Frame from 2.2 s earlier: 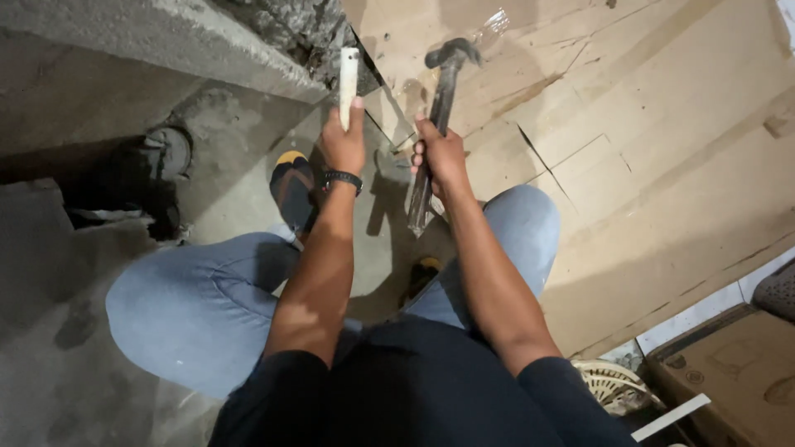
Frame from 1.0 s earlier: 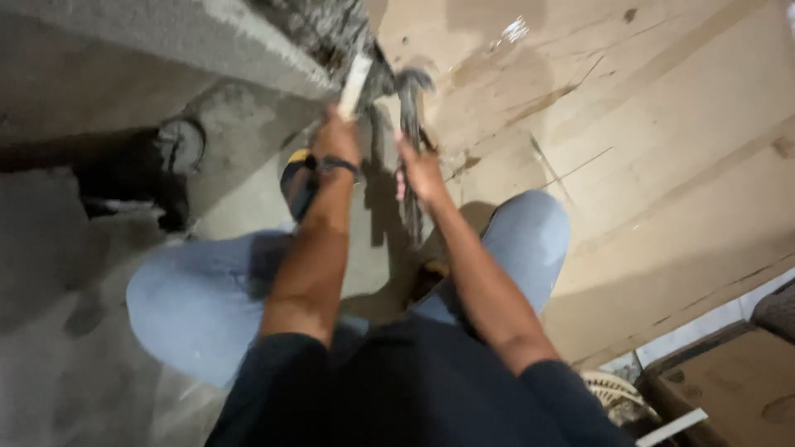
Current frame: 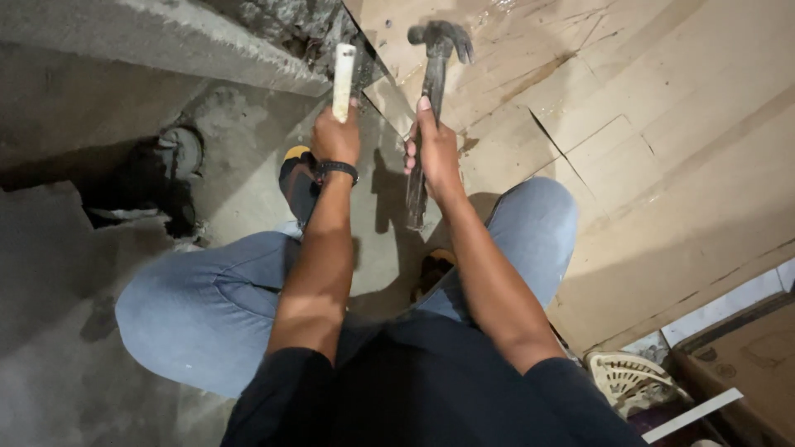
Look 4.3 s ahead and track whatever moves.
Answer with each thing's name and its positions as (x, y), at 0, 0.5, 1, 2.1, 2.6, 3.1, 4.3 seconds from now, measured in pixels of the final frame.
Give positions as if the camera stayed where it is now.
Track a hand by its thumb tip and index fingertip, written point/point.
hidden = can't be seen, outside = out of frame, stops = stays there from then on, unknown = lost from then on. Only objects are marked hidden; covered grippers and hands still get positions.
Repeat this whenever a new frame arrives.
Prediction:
claw hammer with dark handle: (430, 102) (417, 92) (405, 97) (412, 113) (389, 108) (385, 115) (434, 122)
right hand: (424, 102)/(415, 137) (420, 114)/(401, 144) (399, 116)/(389, 144) (383, 138)/(385, 163) (380, 125)/(386, 154) (383, 123)/(393, 156) (417, 126)/(421, 153)

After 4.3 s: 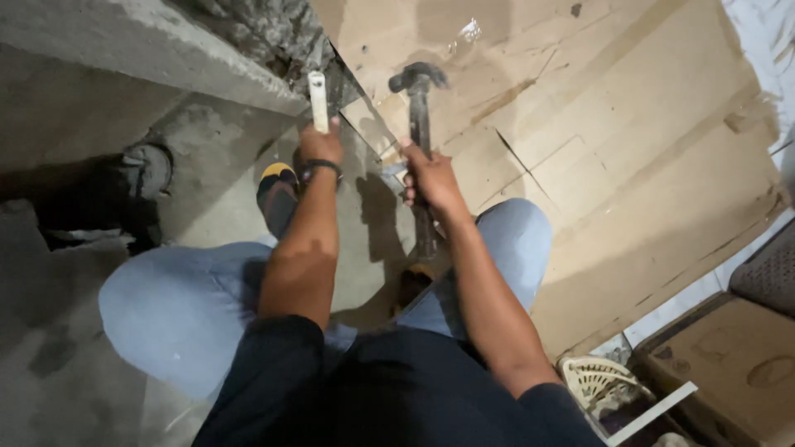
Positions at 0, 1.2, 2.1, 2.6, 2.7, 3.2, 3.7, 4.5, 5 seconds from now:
claw hammer with dark handle: (420, 139) (434, 142) (447, 98) (455, 80) (423, 93) (398, 98) (375, 136) (451, 108) (370, 151)
chisel with white handle: (319, 107) (348, 114) (343, 93) (343, 87) (345, 86) (343, 87) (332, 109) (322, 125) (307, 120)
left hand: (335, 124)/(329, 131) (359, 132)/(350, 134) (351, 104)/(359, 116) (351, 100)/(361, 114) (354, 99)/(363, 114) (346, 105)/(356, 121) (338, 122)/(334, 118) (335, 132)/(332, 139) (315, 129)/(308, 130)
right hand: (404, 143)/(408, 168) (419, 150)/(422, 148) (464, 62)/(425, 91) (466, 45)/(435, 75) (432, 63)/(413, 101) (387, 88)/(393, 128) (368, 121)/(374, 151) (430, 120)/(440, 125) (367, 172)/(389, 164)

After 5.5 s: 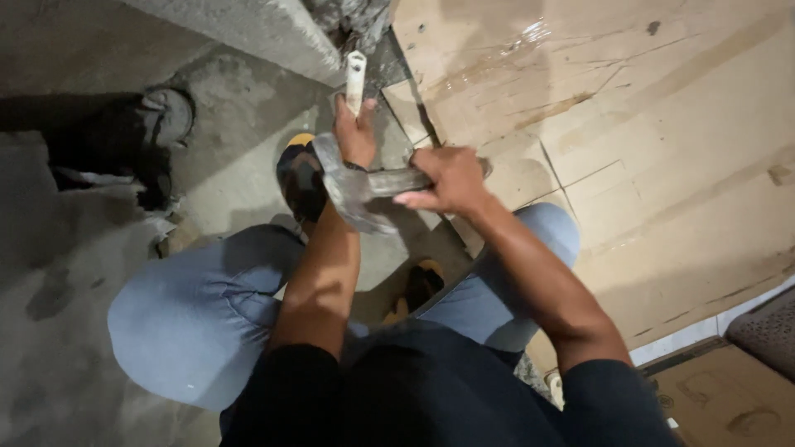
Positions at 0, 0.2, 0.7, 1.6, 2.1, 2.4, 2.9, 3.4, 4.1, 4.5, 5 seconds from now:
claw hammer with dark handle: (393, 183) (413, 139) (394, 154) (490, 94) (491, 86) (495, 93) (499, 103) (493, 98) (506, 109) (515, 108) (521, 91)
chisel with white handle: (354, 88) (353, 87) (351, 84) (381, 78) (393, 64) (393, 73) (386, 77) (388, 73) (467, 105) (394, 72) (388, 53)
left hand: (372, 101)/(343, 94) (343, 100)/(355, 92) (360, 110)/(361, 116) (390, 100)/(374, 100) (405, 87)/(403, 98) (407, 96)/(402, 102) (400, 101)/(398, 109) (399, 100)/(396, 110) (451, 131)/(458, 117) (400, 95)/(388, 97) (396, 81)/(384, 85)
right hand: (398, 192)/(422, 167) (410, 151)/(439, 146) (396, 173)/(422, 156) (473, 103)/(477, 125) (503, 69)/(469, 86) (507, 70)/(477, 93) (514, 77)/(481, 96) (498, 74)/(468, 104) (498, 107)/(497, 103) (503, 109)/(500, 99) (530, 96)/(495, 99)

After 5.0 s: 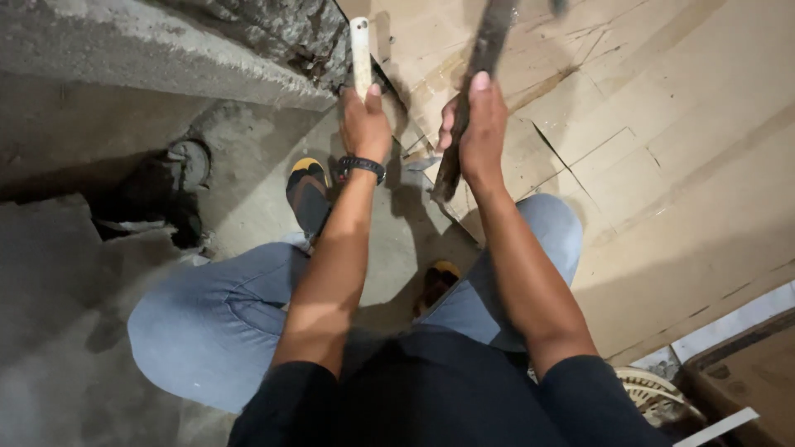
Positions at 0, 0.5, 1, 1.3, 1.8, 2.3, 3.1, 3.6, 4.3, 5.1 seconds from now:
claw hammer with dark handle: (477, 77) (481, 59) (440, 77) (417, 101) (476, 103) (463, 97) (431, 105) (440, 103) (471, 106) (429, 97)
chisel with white handle: (361, 65) (363, 56) (371, 55) (384, 144) (380, 114) (359, 114) (370, 78) (374, 74) (369, 80) (371, 71)
left hand: (373, 89)/(365, 95) (376, 81)/(370, 94) (380, 79)/(375, 93) (390, 166)/(390, 173) (376, 133)/(375, 130) (361, 130)/(361, 138) (377, 100)/(368, 98) (379, 95)/(369, 92) (377, 103)/(365, 95) (377, 97)/(365, 98)
right hand: (484, 81)/(457, 89) (463, 78)/(442, 89) (432, 83)/(426, 103) (412, 101)/(415, 131) (457, 97)/(456, 106) (442, 101)/(446, 110) (441, 101)/(413, 124) (452, 102)/(419, 127) (481, 98)/(448, 115) (435, 101)/(411, 125)

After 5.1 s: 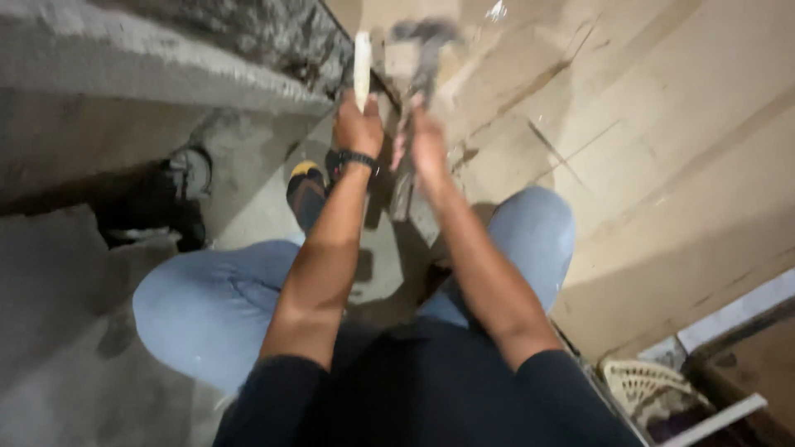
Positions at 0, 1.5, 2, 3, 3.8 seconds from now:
claw hammer with dark handle: (416, 99) (412, 129) (399, 119) (423, 133) (413, 134)
chisel with white handle: (361, 78) (363, 89) (360, 86) (390, 161) (348, 107)
left hand: (369, 103)/(358, 104) (365, 109)/(356, 104) (364, 106)/(356, 102) (386, 168)/(381, 166) (354, 124)/(345, 122)
right hand: (422, 102)/(401, 127) (427, 121)/(396, 144) (405, 119)/(382, 146) (415, 124)/(410, 143) (391, 140)/(396, 150)

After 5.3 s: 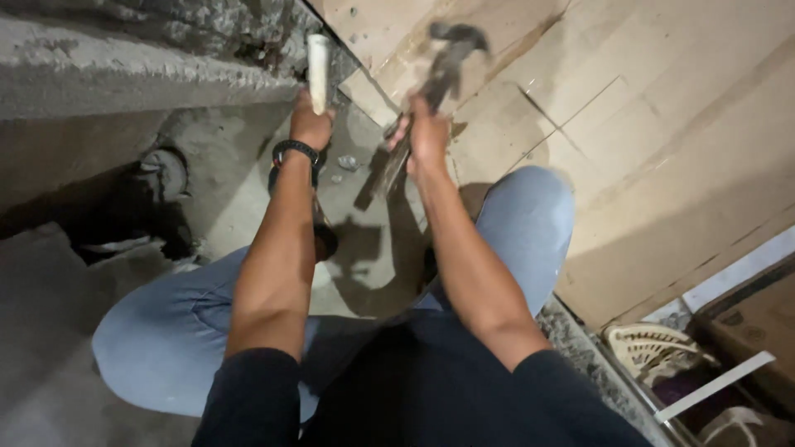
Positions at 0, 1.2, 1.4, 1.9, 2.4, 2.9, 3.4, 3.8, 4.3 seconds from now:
claw hammer with dark handle: (429, 99) (520, 10) (557, 0) outside outside outside outside outside outside
chisel with white handle: (318, 81) (347, 60) (331, 53) outside outside outside outside outside outside
left hand: (326, 117)/(310, 101) (333, 94)/(312, 79) (330, 87)/(302, 82) outside outside outside outside outside outside
right hand: (412, 96)/(409, 111) (504, 22)/(499, 30) outside/(547, 1) outside outside outside outside outside outside

